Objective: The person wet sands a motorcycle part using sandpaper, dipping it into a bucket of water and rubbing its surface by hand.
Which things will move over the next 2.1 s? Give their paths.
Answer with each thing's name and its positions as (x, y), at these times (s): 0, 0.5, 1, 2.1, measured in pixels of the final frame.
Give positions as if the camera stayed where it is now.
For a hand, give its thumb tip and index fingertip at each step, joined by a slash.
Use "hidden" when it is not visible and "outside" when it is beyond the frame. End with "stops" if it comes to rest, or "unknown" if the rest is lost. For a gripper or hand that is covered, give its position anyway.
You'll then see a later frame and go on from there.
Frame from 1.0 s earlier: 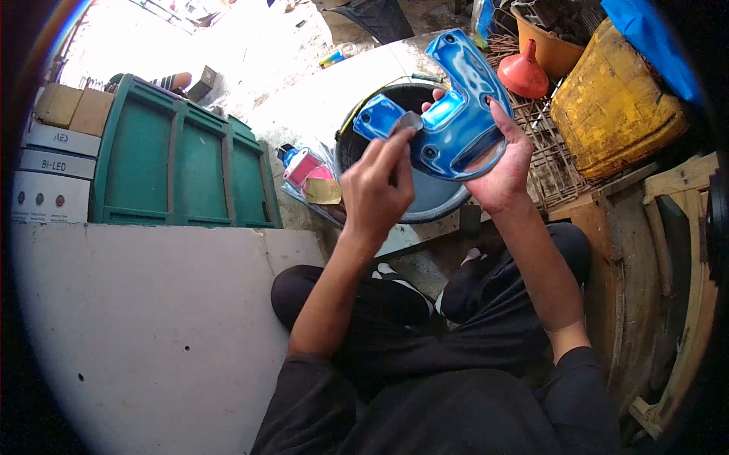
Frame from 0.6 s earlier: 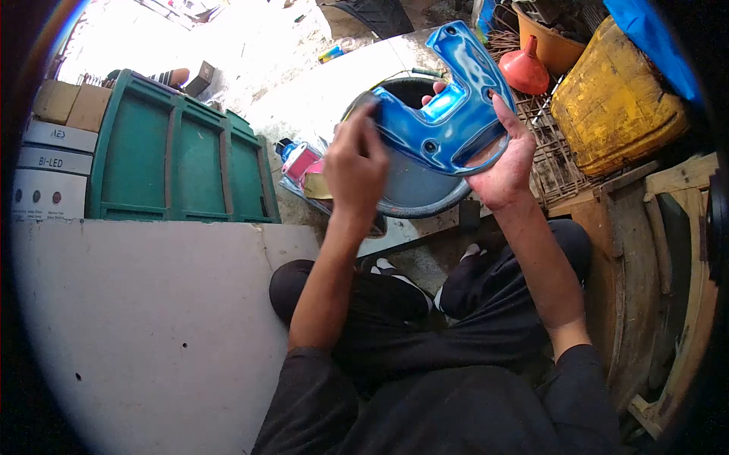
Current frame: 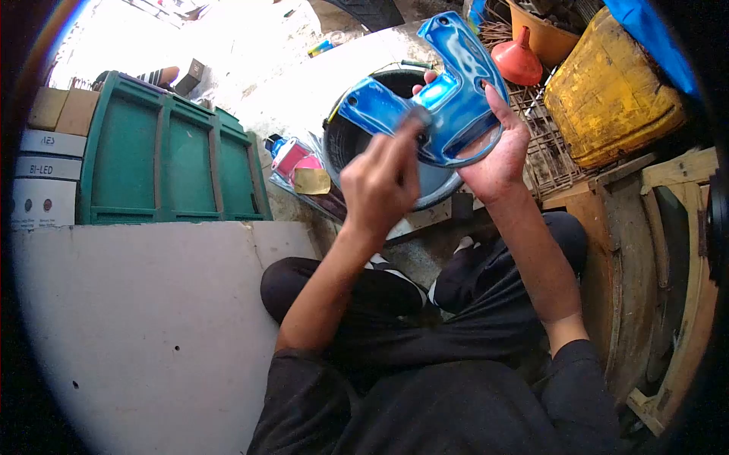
small gray piece of sandpaper: (417, 118) (344, 100) (425, 119) (351, 89)
left hand: (406, 145)/(410, 122) (353, 119)/(354, 99) (409, 146)/(416, 124) (376, 116)/(345, 81)
right hand: (492, 86)/(444, 72) (485, 85)/(436, 72) (498, 82)/(445, 68) (508, 78)/(454, 63)

